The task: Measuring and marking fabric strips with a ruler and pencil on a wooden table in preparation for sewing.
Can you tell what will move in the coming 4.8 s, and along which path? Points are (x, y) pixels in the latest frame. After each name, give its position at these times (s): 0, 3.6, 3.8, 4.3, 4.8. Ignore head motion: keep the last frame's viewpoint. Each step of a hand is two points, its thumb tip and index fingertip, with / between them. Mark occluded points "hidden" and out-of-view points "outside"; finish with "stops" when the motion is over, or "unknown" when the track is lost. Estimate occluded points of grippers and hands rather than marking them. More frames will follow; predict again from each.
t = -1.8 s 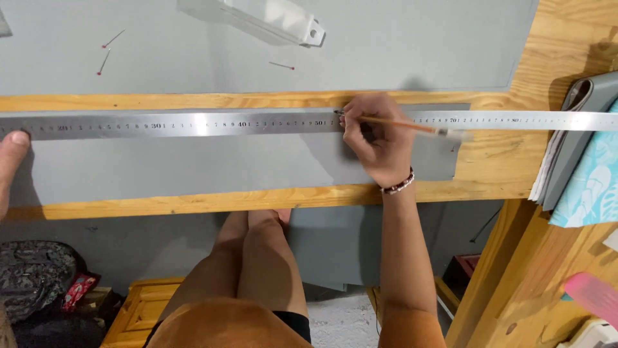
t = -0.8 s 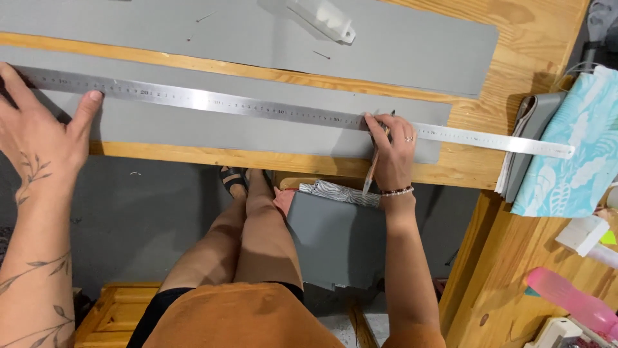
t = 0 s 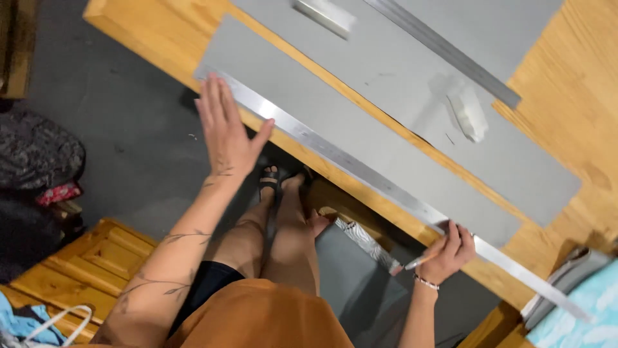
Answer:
long steel ruler: (377, 181) hidden hidden hidden (394, 202)
orange ballpoint pen: (421, 259) (470, 263) (471, 263) (470, 265) (464, 260)
right hand: (452, 230)/(453, 220) (434, 234)/(438, 235) (434, 234)/(437, 236) (435, 233)/(438, 236) (460, 236)/(456, 231)

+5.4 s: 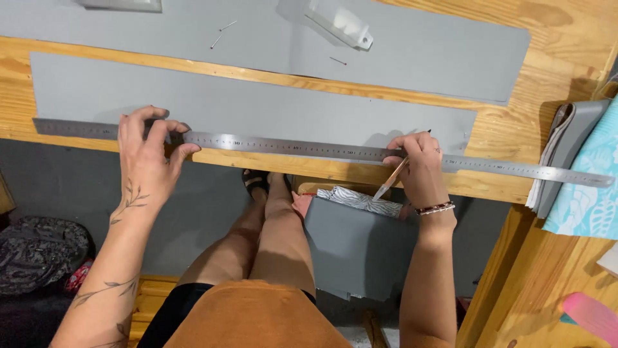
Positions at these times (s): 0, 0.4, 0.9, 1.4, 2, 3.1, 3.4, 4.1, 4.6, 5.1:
long steel ruler: (348, 152) (342, 149) (318, 41) outside outside stops
orange ballpoint pen: (398, 171) (417, 179) (474, 88) outside outside outside stops
clear plastic pin box: (121, 4) (121, 4) (121, 4) (121, 4) outside outside stops
translucent plastic case cover with hang tab: (339, 23) (339, 23) (339, 23) (339, 23) (339, 23) outside outside stops
longer gray fabric strip: (266, 37) (266, 37) (266, 37) (266, 37) (266, 37) (266, 37) (266, 37) (245, 66) (245, 51) (264, 84)
left hand: (198, 142)/(181, 130) (187, 136)/(171, 133) outside outside outside outside (11, 5)/outside unknown
right hand: (389, 155)/(390, 150) (403, 147)/(394, 146) (460, 40)/(442, 47) outside outside outside outside (503, 80)/(527, 82) (505, 73)/(520, 72) (509, 87)/(521, 87)

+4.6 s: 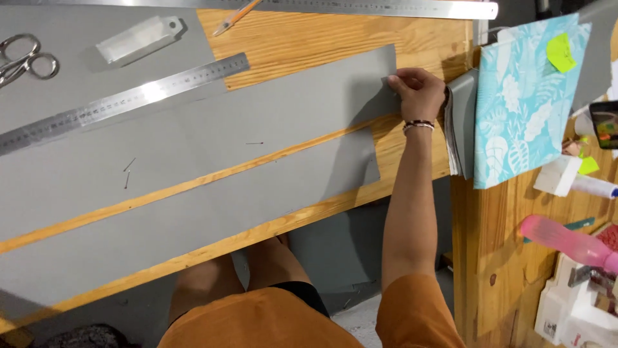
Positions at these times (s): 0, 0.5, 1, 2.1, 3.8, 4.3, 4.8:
longer gray fabric strip: (159, 155) (195, 153) (184, 157) (168, 156) (186, 152) (185, 149) (193, 155)
right hand: (388, 76)/(400, 72) (400, 80)/(411, 76) (408, 80)/(417, 72) (403, 77)/(420, 75) (405, 77)/(408, 79) (404, 75)/(408, 77) (409, 77)/(414, 75)

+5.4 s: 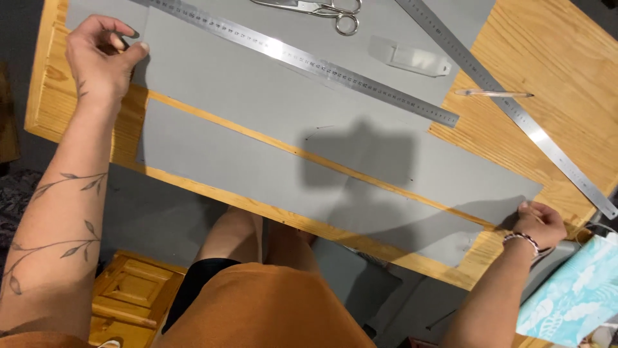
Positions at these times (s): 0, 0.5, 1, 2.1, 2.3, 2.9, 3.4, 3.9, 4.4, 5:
longer gray fabric strip: (338, 133) (334, 131) (344, 130) (367, 131) (367, 131) (367, 131) (367, 131) (367, 131) (367, 131) (349, 120)
sewing pin: (409, 178) (409, 178) (409, 178) hidden hidden hidden (522, 210) (522, 210) (520, 206) (527, 199)
left hand: (142, 41)/(128, 35) (134, 44)/(147, 33) (199, 53)/(205, 40) (508, 203)/(526, 206) (506, 206)/(525, 207) (517, 210)/(533, 212) (513, 207)/(531, 210) (511, 207)/(534, 202) stops
right hand: (520, 204)/(532, 204) (494, 187)/(517, 196) (480, 182)/(518, 196) (422, 197)/(430, 198) (416, 190)/(417, 192) (477, 235)/(475, 223) (520, 211)/(520, 212) (520, 210)/(519, 212) (521, 208)/(519, 209) (523, 201)/(525, 204)

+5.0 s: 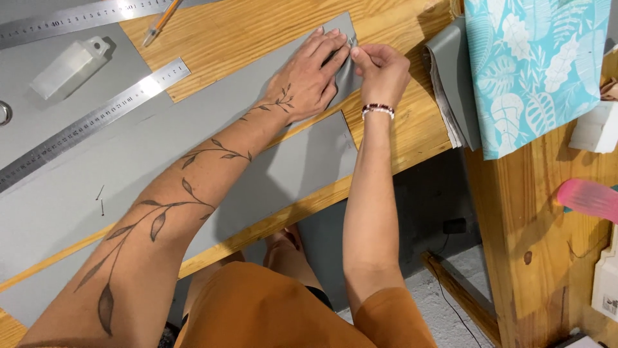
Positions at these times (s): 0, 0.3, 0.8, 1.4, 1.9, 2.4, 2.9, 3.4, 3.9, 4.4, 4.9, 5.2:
long steel ruler: (106, 12) (106, 12) (106, 12) (106, 12) (106, 12) (106, 12) (106, 12) (106, 12) (106, 12) (61, 11) (85, 5) (96, 6)
shorter steel ruler: (53, 147) (53, 147) (53, 147) (53, 147) (53, 147) (53, 147) (55, 154) (39, 156) (22, 151) (11, 156) stops
left hand: (335, 76)/(349, 47) (336, 79)/(354, 52) (333, 76)/(349, 60) outside outside outside outside outside outside outside stops
right hand: (352, 51)/(359, 50) (408, 66)/(402, 66) (341, 80)/(343, 49) (335, 90)/(333, 53) unknown

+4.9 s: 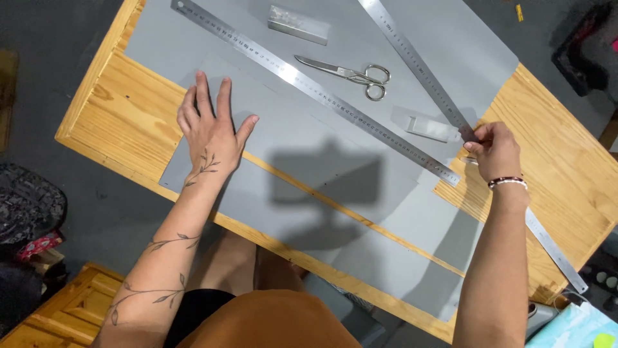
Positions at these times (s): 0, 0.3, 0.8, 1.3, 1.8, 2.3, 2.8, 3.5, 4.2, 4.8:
long steel ruler: (454, 114) (454, 118) (429, 134) (404, 182) (365, 175) (349, 173) (333, 166) (365, 164) (396, 177) (404, 177)
orange ballpoint pen: (470, 160) (470, 160) (470, 160) (470, 160) (470, 160) (470, 160) (470, 160) (470, 160) (470, 160) (477, 175)
left hand: (257, 114)/(226, 81) (257, 113)/(227, 81) (251, 113)/(223, 80) (251, 116)/(214, 77) (246, 112)/(229, 83) (244, 112)/(226, 88) (249, 117)/(225, 84) (282, 112)/(221, 70) (292, 114)/(232, 70) (293, 111)/(225, 70)
right hand: (469, 145)/(476, 139) (470, 144)/(472, 141) (474, 165)/(462, 166) (413, 191)/(417, 182) (400, 190)/(407, 175) (403, 198)/(423, 189) (398, 196)/(415, 186) (408, 196)/(429, 188) (407, 196)/(422, 190) (480, 192)/(488, 182)

